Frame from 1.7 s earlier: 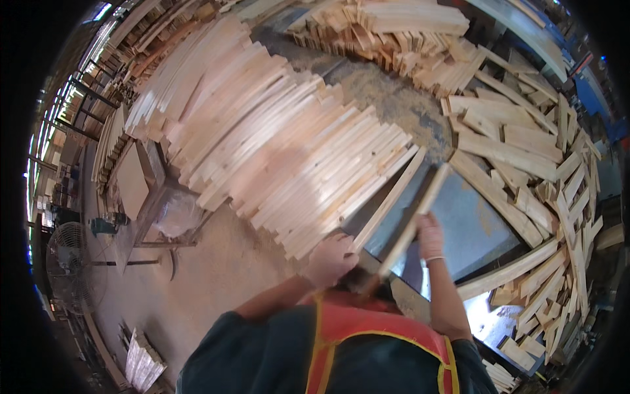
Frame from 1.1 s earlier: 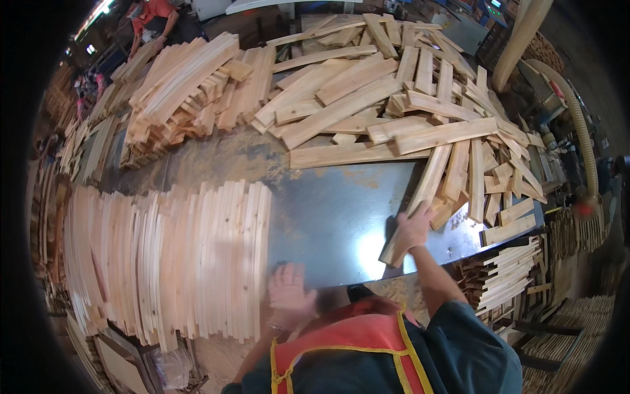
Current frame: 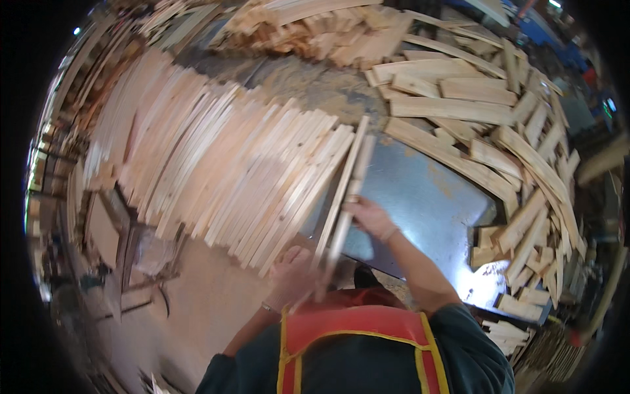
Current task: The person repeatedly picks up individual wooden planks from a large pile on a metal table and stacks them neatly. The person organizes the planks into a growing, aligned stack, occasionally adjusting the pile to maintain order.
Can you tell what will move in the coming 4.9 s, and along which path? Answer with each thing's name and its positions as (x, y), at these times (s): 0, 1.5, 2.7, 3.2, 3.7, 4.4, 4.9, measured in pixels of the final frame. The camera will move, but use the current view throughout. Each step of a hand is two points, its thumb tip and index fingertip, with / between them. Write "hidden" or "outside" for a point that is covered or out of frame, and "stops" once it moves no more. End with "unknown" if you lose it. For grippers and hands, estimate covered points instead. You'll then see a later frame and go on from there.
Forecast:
long pale wooden plank: (341, 192) (316, 203) (316, 203) hidden hidden hidden hidden
tan wooden plank: (348, 212) (209, 174) (214, 181) hidden hidden hidden hidden
pale wooden plank: hidden hidden (435, 206) (324, 198) (361, 189) stops
pale wooden plank: hidden hidden (498, 206) (430, 208) (343, 196) (337, 208) (337, 208)
long pine plank: (453, 163) (453, 163) (453, 163) (453, 163) (445, 155) (401, 201) (350, 212)
left hand: (317, 276)/(305, 246) (215, 197)/(213, 181) (404, 232)/(413, 204) (323, 236)/(312, 209) (314, 244)/(314, 217) (370, 237)/(347, 212) (328, 229)/(323, 197)
right hand: (346, 205)/(350, 204) (397, 207)/(400, 195) (503, 209)/(502, 187) (428, 202)/(423, 201) (419, 166)/(430, 151) (371, 250)/(373, 239) (504, 170)/(517, 154)

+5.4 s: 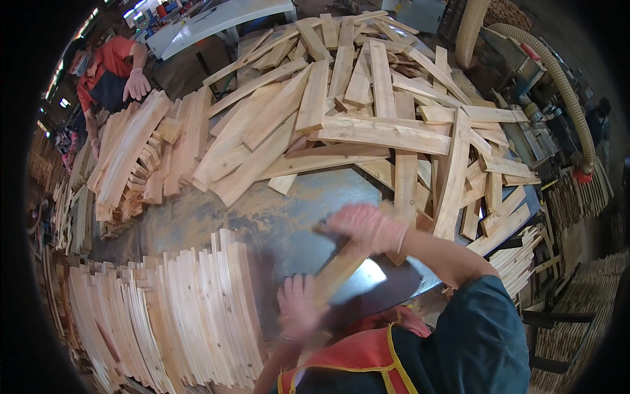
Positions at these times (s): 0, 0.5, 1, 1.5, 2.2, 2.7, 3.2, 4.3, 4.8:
tan pine plank: (342, 268) (308, 268) (254, 302) (255, 303) hidden hidden hidden hidden hidden
long pine plank: (384, 133) (395, 201) (253, 302) (255, 298) (240, 315) (240, 315) hidden hidden hidden
long pale wooden plank: hidden hidden (407, 115) (345, 92) (310, 150) (254, 285) (264, 305) (264, 305) hidden
tan wooden plank: hidden hidden hidden hidden hidden (362, 237) (351, 237) (274, 301) (271, 304)
wide tan wooden plank: hidden hidden hidden hidden hidden (390, 230) (364, 265) (282, 297) (279, 302)
wide pine plank: hidden hidden hidden hidden hidden (375, 173) (375, 173) (375, 173) (370, 159)
left hand: (325, 308)/(307, 277) (307, 316)/(291, 296) (275, 333)/(254, 316) (272, 332)/(257, 322) (272, 331)/(257, 317) (285, 331)/(265, 314) (324, 285)/(298, 258) (291, 326)/(271, 309) (324, 224)/(308, 195)
right hand: (347, 249)/(332, 228) (385, 180)/(398, 154) (258, 293)/(264, 283) (383, 99)/(400, 80) (354, 211)/(361, 173) (328, 293)/(328, 265) (405, 224)/(411, 215) (302, 290)/(298, 281) (419, 163)/(430, 155)

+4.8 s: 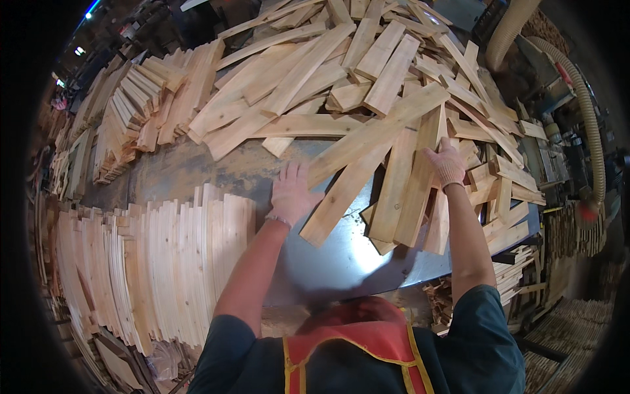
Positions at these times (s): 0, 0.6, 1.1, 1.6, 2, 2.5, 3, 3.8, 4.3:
wide pine plank: (374, 135) (345, 193) (256, 267) (256, 263) (256, 263) (256, 263) (256, 263) hidden hidden
knotty tan plank: (345, 193) (357, 195) (265, 264) (263, 264) (263, 264) (263, 264) (263, 264) hidden hidden
long tan wooden plank: (421, 177) (382, 219) (274, 262) (271, 265) (271, 265) (271, 265) (271, 265) hidden hidden
yellowish wooden plank: hidden hidden (438, 157) (443, 166) (422, 175) (423, 173) (328, 269) hidden hidden
pale wooden plank: hidden hidden hidden hidden (483, 159) (480, 156) (436, 228) hidden hidden
bundle of aligned wooden planks: hidden hidden hidden hidden hidden hidden hidden (270, 267) (287, 251)
left hand: (315, 194)/(304, 161) (318, 279)/(309, 245) (284, 330)/(260, 308) (347, 272)/(336, 240) (394, 243)/(387, 224) (419, 243)/(399, 210) (328, 328)/(321, 310) (265, 340)/(274, 340) (266, 260)/(244, 257)
right hand: (427, 152)/(441, 146) (386, 210)/(388, 197) (270, 264)/(275, 256) (430, 155)/(449, 144) (443, 189)/(432, 190) (473, 141)/(482, 144) (414, 258)/(429, 229) (310, 243)/(312, 234) (305, 229)/(311, 217)

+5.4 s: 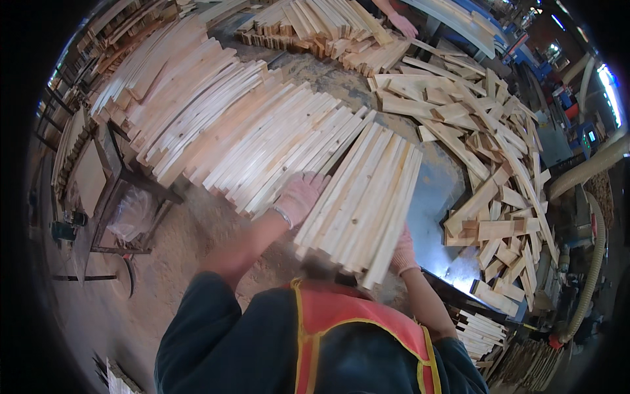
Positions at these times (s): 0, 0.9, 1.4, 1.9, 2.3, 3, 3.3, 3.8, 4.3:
bundle of aligned wooden planks: (361, 202) (344, 203) (348, 182) (342, 187) (346, 186) (346, 173) (337, 111) (321, 10) (318, 10)
left hand: (314, 199)/(327, 178) (229, 208)/(229, 212) (383, 216)/(371, 191) (237, 202)/(235, 199) (255, 229)/(260, 232) (292, 193)/(287, 168) (287, 122)/(282, 99) (285, 16)/(291, 17) (290, 31)/(287, 28)
right hand: (383, 241)/(396, 221) (410, 180)/(420, 170) (414, 164)/(415, 147) (371, 230)/(387, 220) (400, 214)/(400, 212) (398, 207)/(397, 205) (397, 146)/(394, 144) (366, 2)/(363, 6) (380, 54)/(380, 58)

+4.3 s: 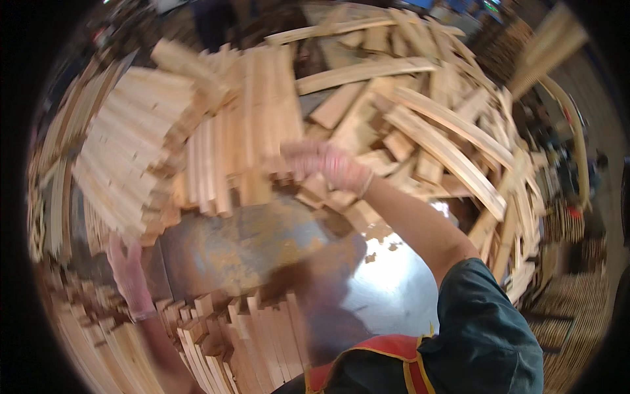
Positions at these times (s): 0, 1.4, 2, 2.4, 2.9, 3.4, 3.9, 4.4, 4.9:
wide pine plank: hidden (412, 305) (316, 372) (332, 371) (332, 371) (332, 371) hidden hidden hidden
pale wooden plank: hidden hidden (489, 167) (484, 149) (447, 212) (350, 333) (323, 364) stops
long pale wooden plank: hidden hidden hidden hidden hidden (523, 203) (523, 203) (513, 186) (414, 308)
left hand: (138, 234)/(129, 223) (315, 373)/(300, 365) (327, 371)/(311, 362) (357, 336)/(341, 327) (359, 335)/(341, 326) (339, 357)/(320, 346) (366, 339)/(352, 322) (415, 329)/(409, 310) (417, 321)/(410, 314)
right hand: (298, 161)/(291, 148) (409, 301)/(405, 293) (376, 317)/(364, 305) (447, 145)/(454, 116) (433, 230)/(434, 196) (398, 334)/(392, 305) (485, 179)/(480, 186) (506, 205)/(516, 188) (460, 296)/(449, 284)

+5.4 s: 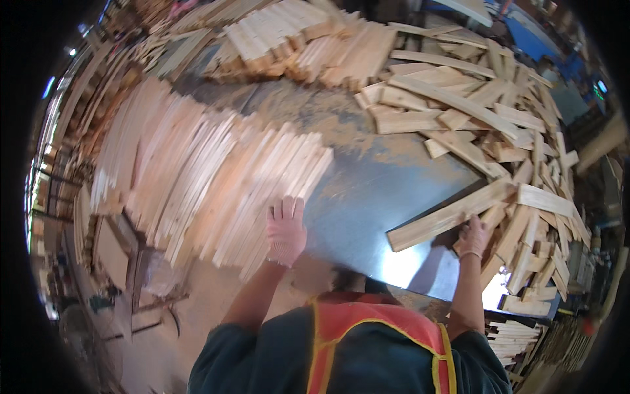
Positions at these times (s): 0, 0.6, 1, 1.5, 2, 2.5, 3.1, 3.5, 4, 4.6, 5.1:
long tan wooden plank: (451, 215) (443, 191) (397, 192) (311, 209) (303, 203) (303, 203) hidden hidden hidden hidden hidden
wide yellowish plank: hidden (515, 209) (479, 210) (387, 221) (311, 206) (316, 209) (316, 209) hidden hidden hidden hidden
long tan wooden plank: (502, 251) (502, 251) (502, 251) (502, 251) (501, 254) (415, 192) (319, 215) (316, 219) (316, 219) (316, 219) hidden
knotty tan plank: hidden hidden hidden hidden (488, 218) (490, 213) (466, 198) (386, 215) (524, 87) (516, 162) hidden
wide yellowish plank: hidden hidden hidden hidden hidden hidden hidden (500, 215) (500, 215) (501, 209) (306, 224)
left hand: (304, 226)/(300, 202) (389, 234)/(387, 199) (351, 254)/(355, 241) (324, 258)/(317, 233) (299, 237)/(292, 208) (409, 232)/(406, 220) (320, 242)/(305, 214) (375, 282)/(376, 282) (372, 279)/(377, 257) (420, 247)/(415, 215) (421, 281)/(420, 249)
right hand: (469, 217)/(472, 215) (507, 214)/(525, 211) (483, 210)/(498, 205) (379, 233)/(381, 222) (488, 254)/(505, 252) (489, 198)/(489, 200) (477, 196)/(479, 193) (378, 261)/(372, 253) (518, 115)/(514, 115) (466, 243)/(462, 225) (490, 177)/(510, 169)

